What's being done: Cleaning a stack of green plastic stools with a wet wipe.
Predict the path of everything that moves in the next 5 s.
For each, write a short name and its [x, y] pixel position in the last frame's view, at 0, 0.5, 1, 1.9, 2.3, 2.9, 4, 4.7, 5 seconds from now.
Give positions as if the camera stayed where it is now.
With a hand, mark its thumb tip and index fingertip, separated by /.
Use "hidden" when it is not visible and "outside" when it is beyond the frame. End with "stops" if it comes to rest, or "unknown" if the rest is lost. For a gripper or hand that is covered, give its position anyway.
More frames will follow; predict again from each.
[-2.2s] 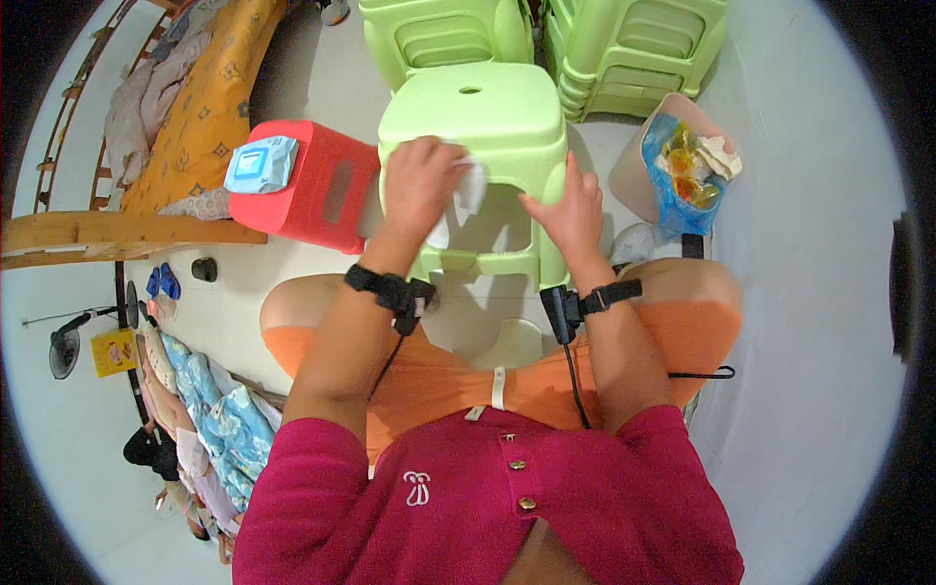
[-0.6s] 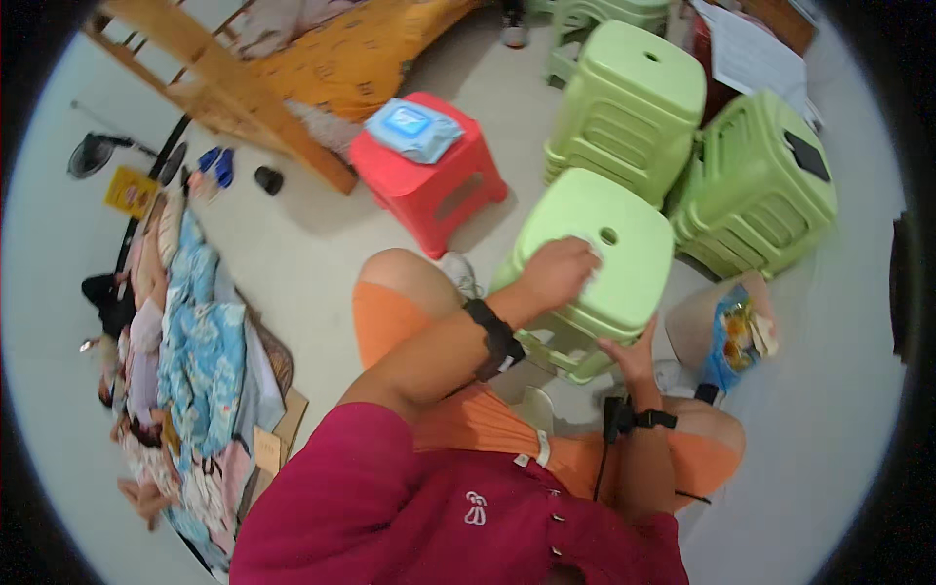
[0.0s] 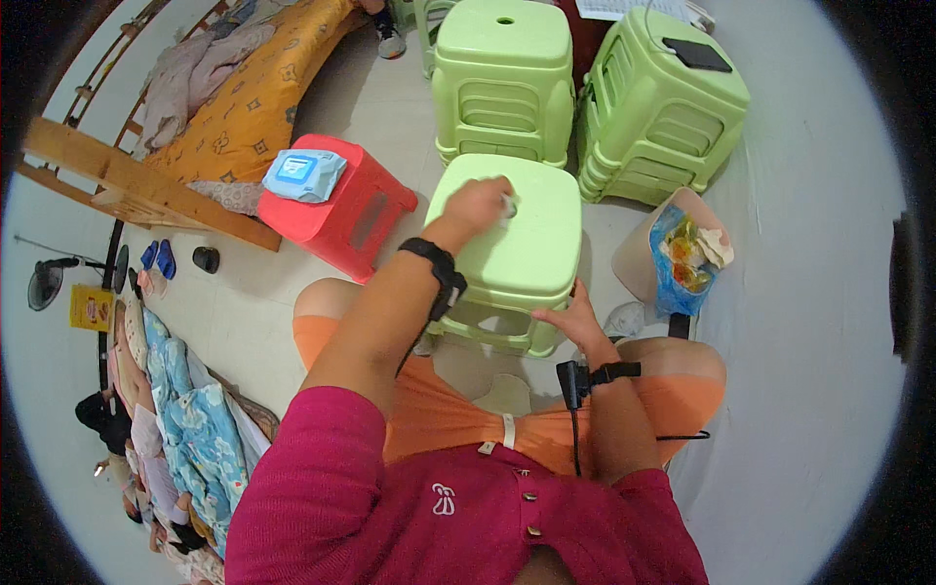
green plastic stool: [505, 246] [496, 246] [494, 247] [152, 309] [266, 360] [376, 261] stops
green plastic stool: [503, 61] [503, 61] [503, 61] [503, 61] [503, 61] [503, 61] [512, 56] [525, 91] [521, 98]
stack of green plastic stools: [503, 120] [503, 120] [503, 120] [503, 120] [503, 120] [503, 120] [510, 122] [512, 158] [499, 171]
white wet wipe: [506, 203] [554, 230] [519, 221] [107, 292] [237, 324] hidden [613, 175] [595, 181] [590, 189]
left hand: [503, 197]/[510, 189] [539, 249]/[554, 238] [531, 251]/[525, 211] [133, 302]/[99, 261] [256, 331]/[236, 307] [171, 391]/[185, 391] [519, 40]/[507, 30] [499, 102]/[524, 55] [489, 98]/[525, 49]
right hand: [533, 308]/[566, 271] [532, 314]/[561, 270] [527, 315]/[550, 272] [475, 263]/[477, 230] [518, 248]/[513, 231] [523, 254]/[517, 237] [623, 155]/[612, 152] [610, 152]/[595, 150] [602, 163]/[592, 158]

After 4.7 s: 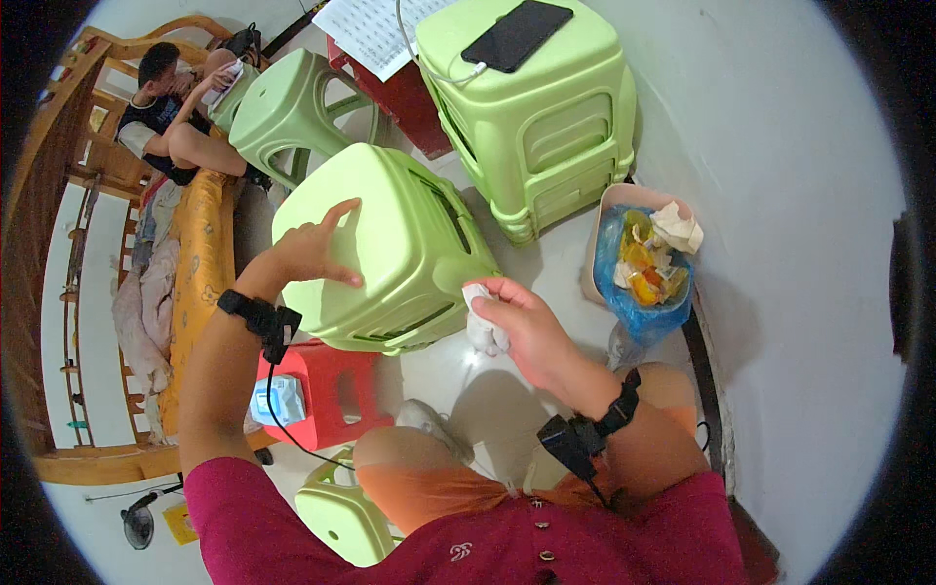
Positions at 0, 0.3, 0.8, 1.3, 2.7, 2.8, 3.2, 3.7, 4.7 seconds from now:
green plastic stool: [373, 241] [370, 262] [372, 283] [367, 297] [385, 319] [386, 320] [390, 349] [295, 361] [310, 515]
stack of green plastic stools: [417, 290] [412, 319] [434, 322] [375, 246] stops
white wet wipe: [484, 322] [484, 326] [464, 360] [448, 398] [263, 401] stops
left hand: [355, 283]/[349, 197] [341, 296]/[340, 199] [349, 294]/[330, 210] [423, 430]/[425, 387] [329, 338]/[359, 335] [330, 340]/[360, 337] [339, 375]/[363, 370] [228, 375]/[278, 351] [215, 508]/[242, 453]
right hand: [476, 293]/[466, 284] [477, 306]/[468, 296] [449, 358]/[442, 345] [419, 395]/[403, 347] [434, 260]/[452, 263] [434, 263]/[452, 265] [448, 296]/[464, 291] [370, 271]/[385, 271] [459, 515]/[449, 396]

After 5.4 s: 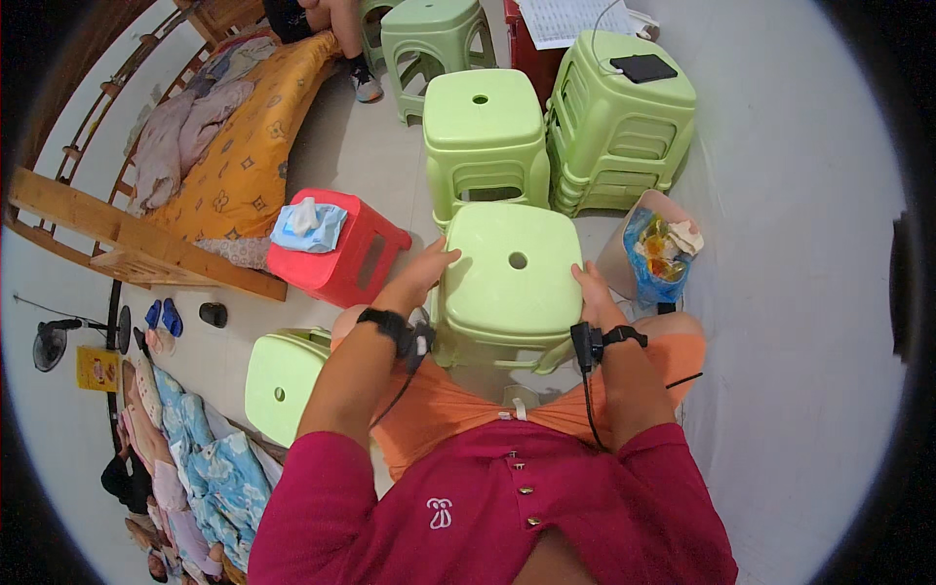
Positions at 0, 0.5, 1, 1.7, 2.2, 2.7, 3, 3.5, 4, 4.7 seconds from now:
green plastic stool: [512, 278] [527, 281] [527, 281] [520, 264] stops
white wet wipe: [304, 216] [304, 216] [304, 216] [304, 216] [339, 196] [500, 213] [476, 211] [566, 204] [509, 270] [501, 187]
left hand: [457, 245]/[455, 233] [255, 462]/[265, 442] outside [474, 288]/[484, 247] [342, 194]/[341, 187] [496, 241]/[501, 221] [501, 239]/[475, 210] [568, 238]/[562, 209] [510, 315]/[504, 267] [518, 224]/[505, 191]
right hand: [575, 257]/[575, 254] [712, 324]/[690, 291] outside [568, 272]/[585, 241] [584, 293]/[579, 274] [552, 327]/[542, 275] [550, 308]/[537, 277] stops

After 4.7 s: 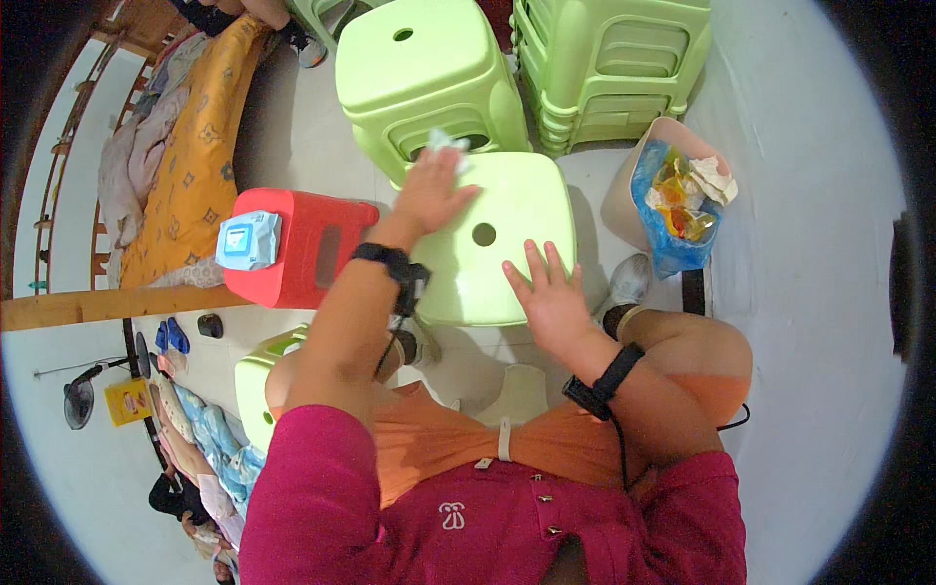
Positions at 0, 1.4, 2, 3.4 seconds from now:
white wet wipe: [446, 149] [374, 274] [429, 306] [455, 150]
left hand: [481, 190]/[460, 148] [429, 256]/[425, 234] [499, 319]/[459, 279] [488, 190]/[469, 152]
right hand: [532, 295]/[510, 260] [541, 309]/[516, 254] [546, 306]/[518, 251] [544, 288]/[536, 253]

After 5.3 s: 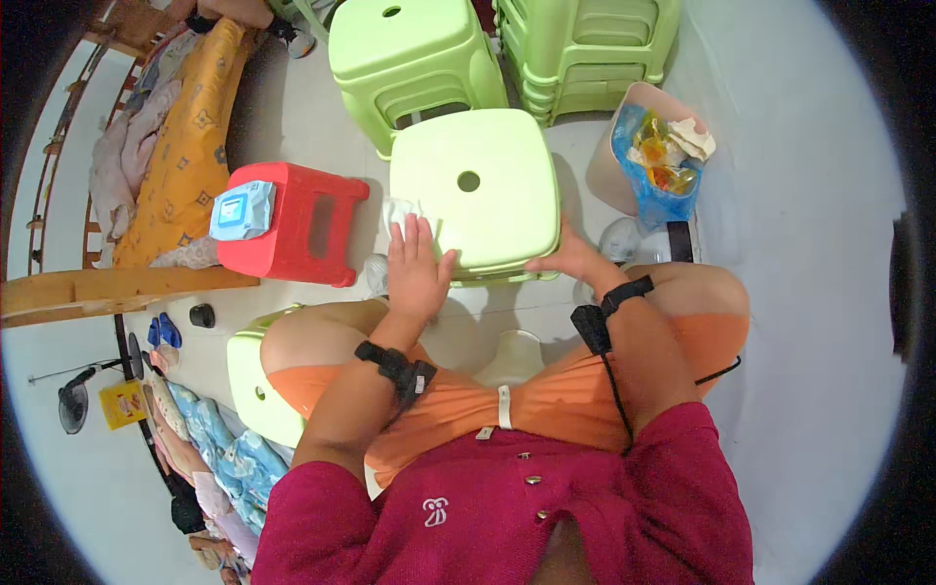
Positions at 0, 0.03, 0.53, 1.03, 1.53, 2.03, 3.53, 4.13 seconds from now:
green plastic stool: [472, 193] [472, 194] [454, 191] [465, 192] [464, 192] [473, 190] [478, 192] [495, 191]
white wet wipe: [405, 218] [405, 218] [504, 183] [526, 189] [479, 180] [369, 151] [390, 258] [399, 219]
left hand: [456, 251]/[426, 216] [455, 249]/[422, 215] [524, 261]/[517, 197] [544, 258]/[523, 190] [528, 237]/[484, 181] [398, 156]/[377, 136] [406, 252]/[400, 238] [436, 241]/[396, 201]
right hand: [528, 258]/[552, 193] [526, 260]/[543, 196] [514, 228]/[540, 190] [536, 180]/[546, 171] [537, 169]/[542, 169] [545, 171]/[548, 171] [548, 157]/[578, 141] [573, 185]/[589, 132]

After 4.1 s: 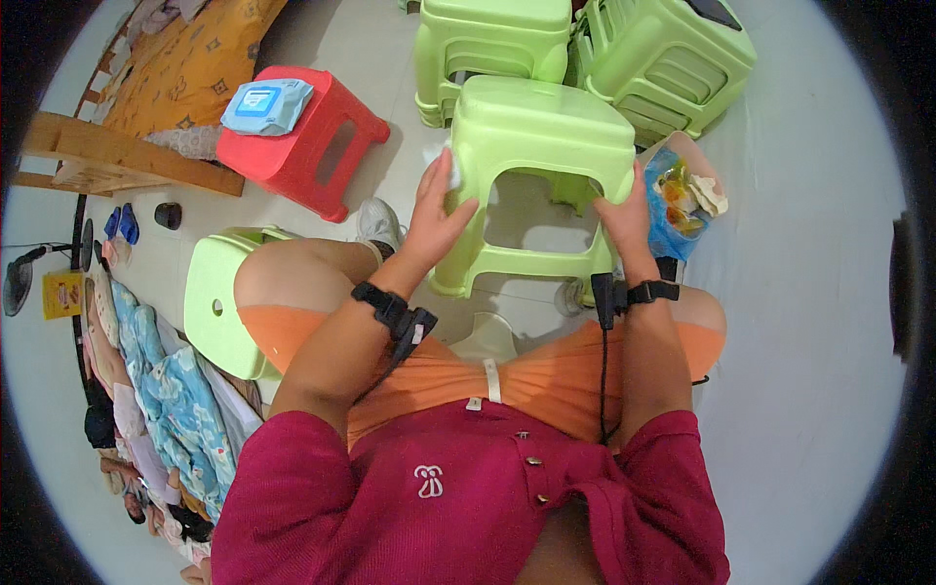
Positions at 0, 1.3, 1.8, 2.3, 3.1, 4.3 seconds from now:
white wet wipe: [443, 164] [511, 120] [446, 209] [450, 222] [469, 190] [479, 120]
left hand: [473, 197]/[445, 146] [500, 115]/[502, 103] [440, 210]/[444, 209] [450, 208]/[451, 203] [470, 186]/[463, 178] [477, 123]/[478, 112]
right hand: [603, 193]/[632, 155] [509, 261]/[520, 232] stops

